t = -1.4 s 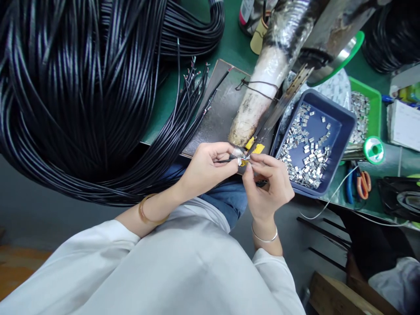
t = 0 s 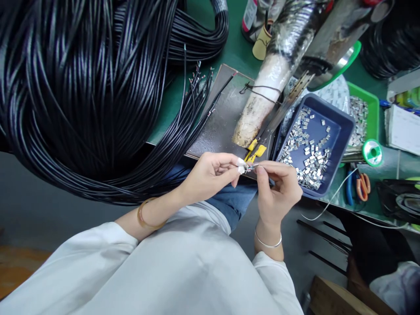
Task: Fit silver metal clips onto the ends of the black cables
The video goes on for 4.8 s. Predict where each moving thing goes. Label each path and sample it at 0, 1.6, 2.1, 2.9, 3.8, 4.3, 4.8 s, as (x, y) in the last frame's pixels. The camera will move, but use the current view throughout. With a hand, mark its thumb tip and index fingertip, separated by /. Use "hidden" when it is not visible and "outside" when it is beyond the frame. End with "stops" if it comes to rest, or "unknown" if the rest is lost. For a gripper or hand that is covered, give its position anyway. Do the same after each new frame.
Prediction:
black cable: (227, 168) (229, 161) (233, 199) hidden hidden hidden hidden
black cable: hidden hidden hidden (154, 112) (228, 172) (215, 150) (231, 170)
silver metal clip: (251, 166) (251, 161) (247, 200) hidden hidden hidden hidden
silver metal clip: hidden hidden hidden hidden hidden (300, 162) (254, 170)
left hand: (246, 172)/(245, 175) (248, 162)/(249, 165) (240, 201)/(241, 204) (169, 135)/(171, 127) (247, 177)/(244, 176) (232, 157)/(229, 156) (252, 181)/(244, 178)
right hand: (260, 171)/(262, 170) (250, 169)/(251, 169) (315, 191)/(319, 185) (300, 155)/(304, 160) (306, 165)/(305, 169) (303, 159)/(304, 162) (260, 174)/(259, 174)

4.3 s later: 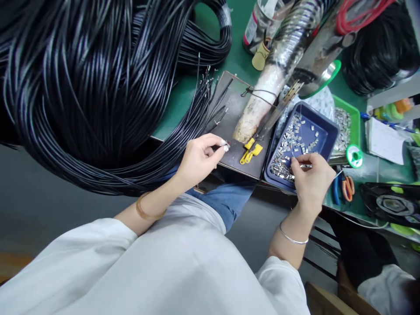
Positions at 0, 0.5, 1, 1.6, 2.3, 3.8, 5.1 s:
black cable: (217, 146) (231, 165) (234, 171) (229, 160) (230, 154) (231, 155) (227, 159)
silver metal clip: (293, 162) (252, 165) (248, 165) (249, 162) (247, 156) (250, 154) (249, 159)
left hand: (232, 153)/(229, 152) (249, 174)/(243, 172) (244, 171)/(243, 176) (247, 165)/(241, 168) (246, 158)/(245, 161) (247, 156)/(243, 161) (243, 162)/(241, 167)
right hand: (295, 159)/(296, 162) (257, 169)/(256, 168) (250, 171)/(248, 170) (255, 172)/(256, 170) (248, 166)/(250, 169) (249, 160)/(251, 159) (276, 177)/(289, 171)

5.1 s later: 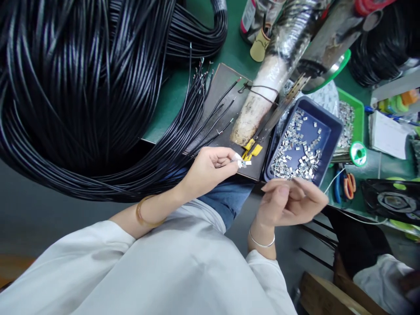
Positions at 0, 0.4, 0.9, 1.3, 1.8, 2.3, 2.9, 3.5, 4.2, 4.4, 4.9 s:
black cable: (225, 163) (227, 160) (228, 159) (228, 158) (227, 162) (225, 163) (225, 161) (222, 191) hidden hidden hidden
black cable: hidden hidden hidden hidden hidden hidden hidden hidden (172, 102) (226, 169) (227, 169)
silver metal clip: (248, 163) (250, 161) (250, 159) (250, 159) (250, 161) (248, 158) (249, 156) (242, 192) hidden hidden hidden
silver metal clip: hidden hidden hidden hidden hidden hidden hidden hidden hidden (308, 162) (247, 165)
left hand: (242, 165)/(240, 171) (244, 164)/(240, 170) (244, 161)/(245, 166) (246, 162)/(249, 164) (244, 165)/(243, 169) (248, 166)/(244, 166) (246, 162)/(247, 163) (231, 190)/(234, 191) (182, 109)/(188, 110) (245, 179)/(245, 177) (251, 179)/(244, 176)
right hand: (278, 183)/(292, 177) (250, 169)/(252, 169) (248, 165)/(249, 165) (248, 165)/(250, 165) (248, 168)/(251, 170) stops

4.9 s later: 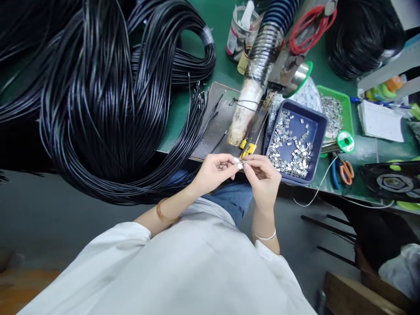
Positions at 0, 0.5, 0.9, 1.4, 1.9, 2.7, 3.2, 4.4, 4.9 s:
black cable: (226, 165) (232, 168) (227, 163) (226, 158) (227, 156) (227, 156) (227, 157) (229, 162) (227, 165)
left hand: (247, 171)/(241, 170) (240, 167)/(241, 170) (247, 166)/(239, 169) (244, 160)/(240, 162) (247, 158)/(241, 157) (245, 158)/(242, 157) (242, 159)/(242, 160) (241, 163)/(241, 165) (238, 163)/(241, 164)
right hand: (244, 165)/(243, 164) (245, 166)/(243, 166) (258, 168)/(254, 164) (249, 168)/(249, 168) (245, 165)/(245, 165) (246, 164)/(244, 163) (245, 165)/(245, 166) (249, 160)/(249, 160) (247, 164)/(247, 163)

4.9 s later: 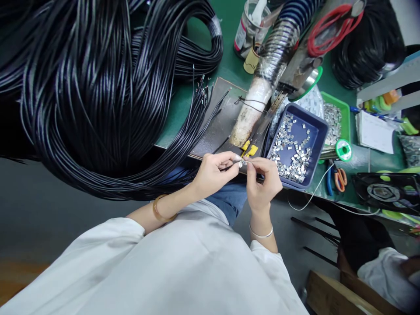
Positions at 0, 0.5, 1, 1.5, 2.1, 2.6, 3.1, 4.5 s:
black cable: (228, 165) (229, 162) (227, 161) (227, 159) (225, 158) (228, 167) (227, 161) (225, 178)
black cable: hidden hidden hidden hidden hidden (223, 146) (223, 146) (215, 163)
silver metal clip: (245, 163) (244, 159) (243, 158) (244, 158) (243, 156) (243, 165) (246, 161) (237, 177)
left hand: (240, 165)/(242, 166) (242, 159)/(239, 163) (243, 159)/(241, 162) (244, 161)/(241, 161) (238, 162)/(239, 161) (242, 169)/(242, 170) (243, 163)/(240, 166) (229, 162)/(231, 156)
right hand: (248, 166)/(249, 165) (244, 166)/(244, 166) (244, 166)/(245, 166) (246, 165)/(246, 167) (245, 165)/(246, 167) (244, 168)/(244, 168) (262, 169)/(266, 164) (294, 163)/(296, 165)

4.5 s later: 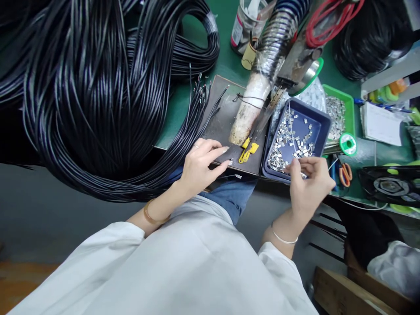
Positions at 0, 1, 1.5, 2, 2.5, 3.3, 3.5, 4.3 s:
black cable: (215, 163) (225, 163) (231, 169) (230, 169) (229, 162) (230, 155) (230, 156) (230, 159)
silver metal clip: (295, 157) (253, 162) (245, 164) (245, 165) (247, 160) (247, 152) (246, 153) (247, 157)
left hand: (229, 161)/(231, 155) (248, 165)/(238, 170) (244, 168)/(244, 170) (250, 171)/(242, 175) (247, 164)/(244, 163) (246, 156)/(244, 158) (245, 158)/(243, 158) (244, 162)/(242, 163)
right hand: (296, 159)/(299, 161) (256, 166)/(257, 169) (247, 167)/(247, 166) (248, 168)/(248, 169) (255, 167)/(256, 166) (247, 162)/(246, 161) stops

